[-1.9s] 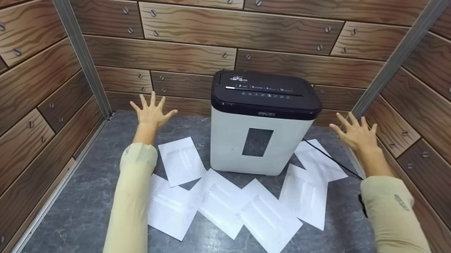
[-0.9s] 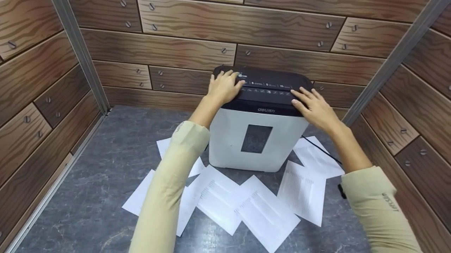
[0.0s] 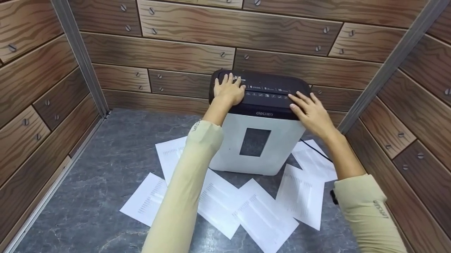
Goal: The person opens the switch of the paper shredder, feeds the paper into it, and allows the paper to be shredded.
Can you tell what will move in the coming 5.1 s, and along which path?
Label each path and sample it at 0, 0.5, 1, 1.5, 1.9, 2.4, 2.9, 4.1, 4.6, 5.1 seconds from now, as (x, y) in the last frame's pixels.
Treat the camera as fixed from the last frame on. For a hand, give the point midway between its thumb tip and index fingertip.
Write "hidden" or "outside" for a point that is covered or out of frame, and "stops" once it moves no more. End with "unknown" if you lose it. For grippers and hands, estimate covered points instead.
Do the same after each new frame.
left hand: (248, 87) (249, 86) (250, 86) (250, 86) (251, 86) (252, 86) (251, 86) (248, 110) (242, 153) (246, 200)

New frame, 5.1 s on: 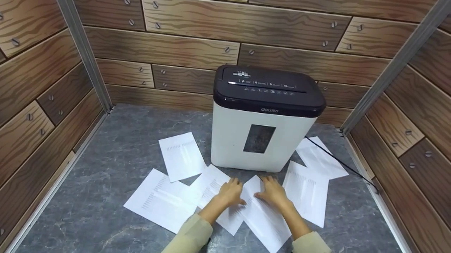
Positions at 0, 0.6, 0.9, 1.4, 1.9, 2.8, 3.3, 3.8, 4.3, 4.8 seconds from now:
white printed paper sheet: (266, 214) (266, 214) (267, 213) (266, 212) (260, 206) (258, 182) (253, 166) stops
left hand: (249, 197) (250, 199) (250, 199) (250, 198) (246, 186) (240, 163) (234, 151) stops
right hand: (263, 187) (262, 186) (263, 186) (262, 186) (263, 175) (282, 164) (282, 172) stops

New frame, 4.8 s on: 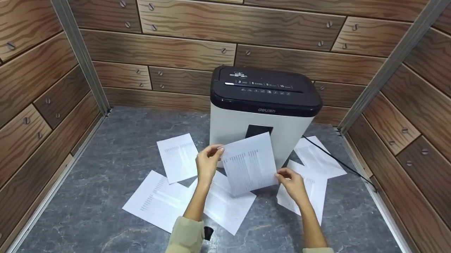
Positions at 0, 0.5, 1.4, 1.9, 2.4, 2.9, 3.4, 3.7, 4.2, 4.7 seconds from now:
white printed paper sheet: (249, 164) (254, 157) (270, 117) (283, 89) (274, 80) (265, 78) (263, 80) (265, 80) (265, 77) (258, 82)
left hand: (229, 150) (231, 146) (233, 106) (235, 80) (232, 77) (231, 77) (232, 80) (233, 80) (234, 85) (235, 96)
right hand: (281, 176) (286, 169) (313, 131) (333, 98) (318, 87) (304, 91) (303, 92) (302, 93) (299, 95) (297, 108)

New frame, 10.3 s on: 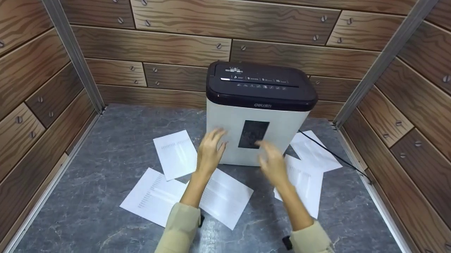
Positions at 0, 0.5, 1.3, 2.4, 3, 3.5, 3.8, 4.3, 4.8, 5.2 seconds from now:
white printed paper sheet: (221, 195) (220, 194) (228, 187) (243, 169) (246, 162) (249, 154) (252, 148) (261, 129) (277, 101) (281, 82)
left hand: (233, 141) (215, 178) (215, 170) (223, 156) (225, 151) (227, 144) (227, 137) (230, 117) (236, 91) (238, 78)
right hand: (264, 151) (247, 191) (257, 179) (278, 165) (283, 159) (289, 151) (293, 145) (308, 127) (328, 102) (334, 83)

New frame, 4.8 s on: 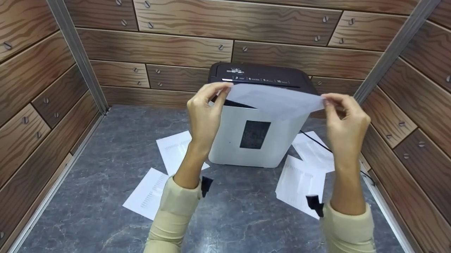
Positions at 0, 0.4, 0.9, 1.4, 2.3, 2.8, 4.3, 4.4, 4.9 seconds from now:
white printed paper sheet: (276, 100) (281, 82) (274, 78) (270, 75) (266, 80) (265, 83) (252, 77) stops
left hand: (237, 91) (238, 78) (236, 76) (240, 72) (242, 79) (242, 84) (249, 103) (249, 102) unknown
right hand: (329, 102) (334, 83) (322, 81) (315, 78) (306, 88) (303, 91) (293, 106) stops

